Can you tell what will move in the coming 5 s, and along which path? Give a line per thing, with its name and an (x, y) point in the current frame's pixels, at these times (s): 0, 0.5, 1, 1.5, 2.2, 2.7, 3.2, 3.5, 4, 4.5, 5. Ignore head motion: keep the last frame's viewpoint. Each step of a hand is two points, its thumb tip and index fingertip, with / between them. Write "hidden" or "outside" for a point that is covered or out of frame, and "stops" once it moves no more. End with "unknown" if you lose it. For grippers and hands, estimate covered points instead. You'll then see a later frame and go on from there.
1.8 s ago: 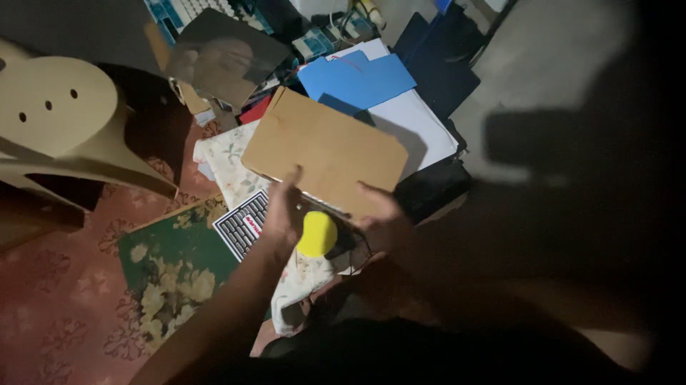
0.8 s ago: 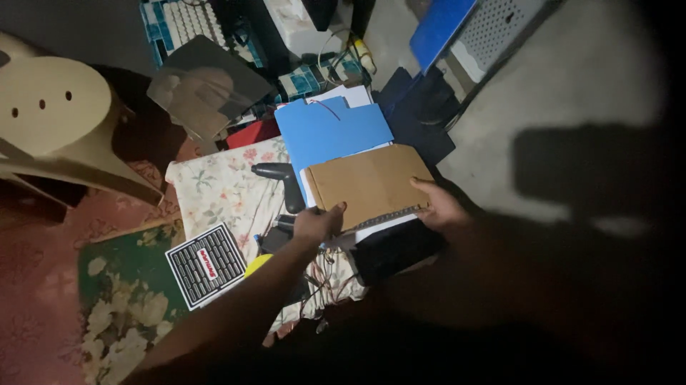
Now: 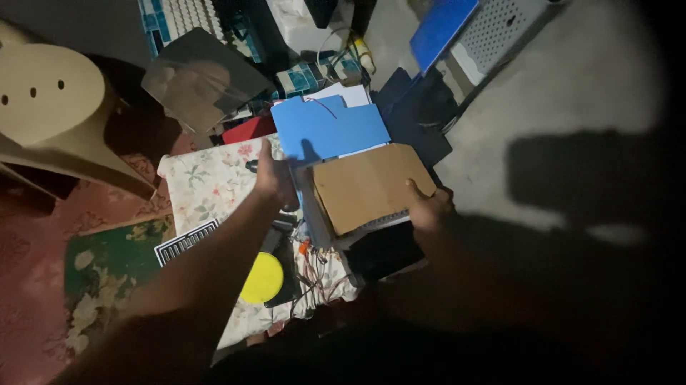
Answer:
flat brown cardboard box: (373, 189) (377, 186) (384, 175) stops
yellow round disc: (262, 278) (262, 278) (262, 278) (262, 278) (296, 247) (278, 258) (234, 271) (234, 278) (256, 278) (257, 269) (260, 197)
black smartphone: (285, 283) (285, 283) (285, 283) (285, 283) (285, 283) (285, 283) (310, 248) (301, 254) (290, 256) (321, 236) (299, 153)
left hand: (260, 136)/(298, 150) (288, 161)/(293, 162) (319, 189)/(318, 158) (190, 146)/(186, 142) (273, 278)/(259, 236) (273, 255)/(258, 226) (231, 262)/(235, 260) (229, 269)/(231, 265) (249, 272)/(256, 269) (250, 263)/(253, 260) (247, 196)/(254, 194)
right hand: (407, 180)/(415, 185) (370, 202)/(384, 184) (365, 195)/(360, 183) (345, 166)/(347, 148) (309, 249)/(310, 240) (300, 255)/(299, 248) (327, 248)/(344, 234) (322, 251)/(337, 247) (309, 251)/(332, 240) (345, 227)/(347, 227) (319, 175)/(330, 167)

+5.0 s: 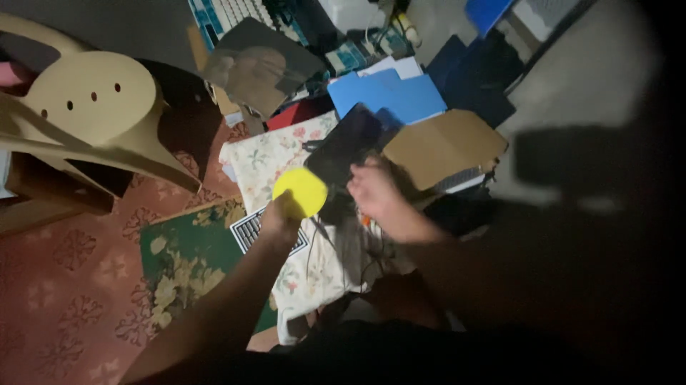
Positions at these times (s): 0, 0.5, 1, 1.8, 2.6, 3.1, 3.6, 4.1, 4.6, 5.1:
yellow round disc: (300, 192) (302, 141) (294, 142) (382, 139) (414, 158) (417, 163) stops
black smartphone: (344, 145) (379, 111) (381, 119) (386, 111) stops
square black charger block: (329, 217) (329, 217) (329, 217) (329, 217) (329, 217) (329, 217) (329, 217) (308, 230) (239, 257) (237, 257)
dark pen-like tool with blue tip: (320, 230) (320, 230) (320, 230) (320, 230) (320, 230) (320, 230) (320, 230) (320, 230) (294, 236) (300, 222)
left hand: (286, 193)/(292, 191) (287, 145)/(291, 142) (281, 145)/(285, 141) (353, 142)/(353, 142) (369, 156)/(360, 154) (317, 204)/(313, 203) (283, 241)/(280, 241) (289, 251)/(288, 248) (255, 247)/(260, 243) (250, 246)/(253, 245)
right hand: (357, 169)/(367, 160) (383, 118)/(378, 115) (380, 109)/(374, 106) (391, 136)/(396, 127) (427, 140)/(437, 134) (351, 183)/(353, 182) (330, 236)/(330, 216) (323, 243)/(327, 210) (305, 251)/(317, 235) (304, 239)/(309, 225)

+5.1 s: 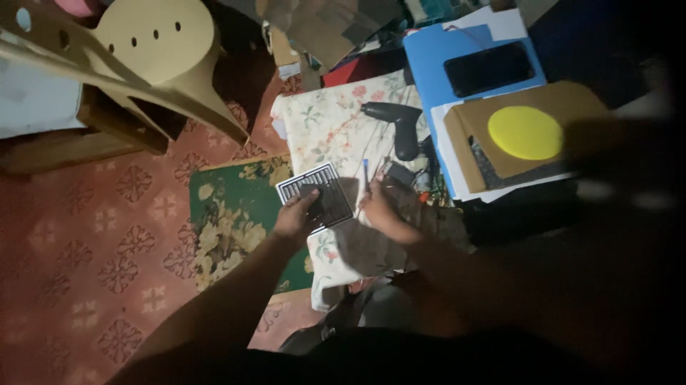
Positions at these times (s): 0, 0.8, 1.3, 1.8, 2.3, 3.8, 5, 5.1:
flat brown cardboard box: (525, 134) (525, 134) (525, 134) (525, 134) (550, 120) (536, 126) (521, 121) (521, 121)
yellow round disc: (525, 133) (525, 133) (525, 133) (525, 133) (525, 133) (550, 89) (520, 120) (520, 120)
square black charger block: (312, 201) (412, 103) (475, 66) (487, 59) (487, 59) hidden hidden hidden
dark pen-like tool with blue tip: (367, 178) (403, 87) (467, 57) (475, 46) (542, 43) hidden hidden hidden
left hand: (314, 194)/(316, 193) (400, 103)/(397, 110) (384, 122)/(387, 124) (382, 142)/(383, 140) (521, 135)/(502, 85) (528, 99)/(534, 78) (356, 224)/(341, 187) (347, 226)/(333, 195)
right hand: (361, 197)/(368, 184) (402, 131)/(415, 97) (474, 94)/(467, 53) (476, 71)/(480, 50) (581, 50)/(572, 50) (601, 93)/(590, 99) (389, 167)/(383, 171) (383, 189)/(376, 184)

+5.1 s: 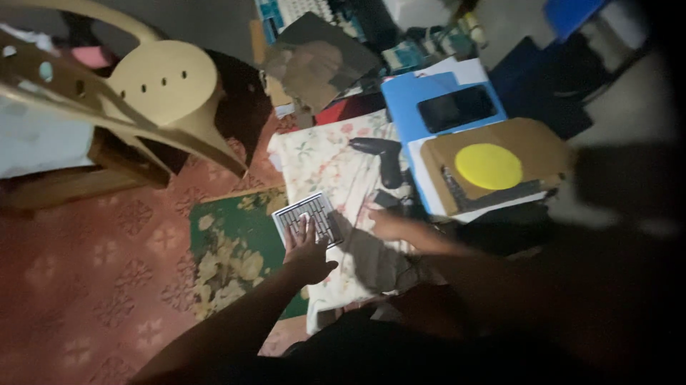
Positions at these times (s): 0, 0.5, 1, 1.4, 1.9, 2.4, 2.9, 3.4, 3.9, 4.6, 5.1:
small metal nail clipper: hidden hidden (338, 203) (371, 158) (429, 81) outside outside outside hidden hidden hidden
left hand: (337, 264)/(324, 234) (325, 274)/(321, 248) (315, 196)/(313, 200) (365, 182)/(370, 186) (410, 89)/(417, 97) outside outside outside outside outside outside
right hand: (375, 224)/(368, 219) (386, 234)/(381, 222) (356, 214)/(343, 207) (365, 186)/(358, 156) (429, 107)/(434, 78) outside outside outside outside outside outside

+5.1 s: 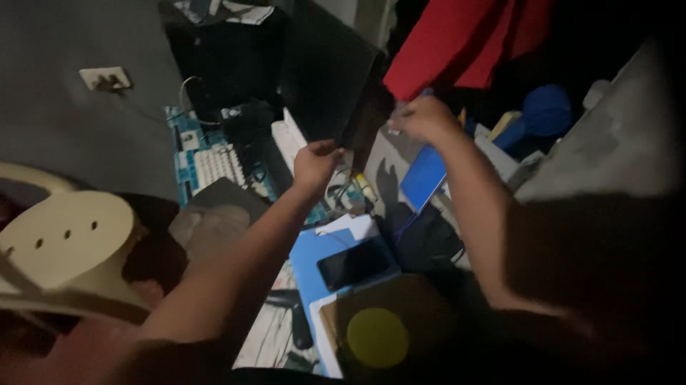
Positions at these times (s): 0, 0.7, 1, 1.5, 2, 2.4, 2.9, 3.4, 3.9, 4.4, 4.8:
small black rectangular adapter: (297, 363) (297, 363) (297, 363) (297, 363) (297, 363) (297, 363) outside outside outside outside outside
small grey motor with orange fitting: (314, 372) (314, 372) (314, 372) (314, 372) (314, 372) (314, 372) (314, 372) (314, 372) (304, 373) (289, 380) (292, 377)
left hand: (340, 151)/(336, 145) (227, 245)/(203, 238) (201, 310)/(177, 297) outside outside outside outside outside outside outside outside
right hand: (393, 125)/(410, 116) (314, 243)/(326, 237) (287, 300)/(300, 288) (264, 364)/(278, 354) outside outside outside outside/(303, 373) outside outside outside

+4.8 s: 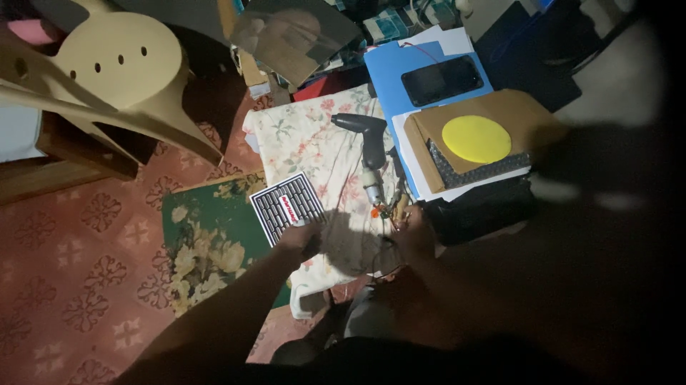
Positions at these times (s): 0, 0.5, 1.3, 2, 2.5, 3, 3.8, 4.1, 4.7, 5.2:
small black rectangular adapter: (311, 244) (310, 245) (302, 248) (307, 249) (309, 250) (306, 250) (304, 253) (307, 249) (340, 226) (388, 152)
small grey motor with orange fitting: (372, 187) (372, 187) (374, 187) (359, 202) (364, 206) stops
black power adapter with cord: (395, 168) (395, 168) (395, 168) (395, 168) (392, 173) (339, 189) (339, 189) (339, 189) (339, 189) hidden
pink cable: hidden hidden hidden hidden hidden (399, 179) (398, 189) (375, 160) (441, 76) (509, 49)
left hand: (317, 226)/(315, 233) (317, 225)/(314, 236) (311, 227)/(311, 235) (315, 231)/(313, 238) (319, 232)/(317, 236) (315, 233)/(312, 236) (314, 233)/(311, 240) (316, 225)/(309, 239) (347, 199)/(350, 203) (392, 122)/(395, 115)
right hand: (401, 219)/(405, 212) (378, 205)/(377, 202) (365, 204)/(394, 186) (363, 214)/(374, 204) (372, 186)/(369, 173) (366, 205)/(364, 198) (380, 203)/(379, 192) (378, 170)/(379, 169) outside outside

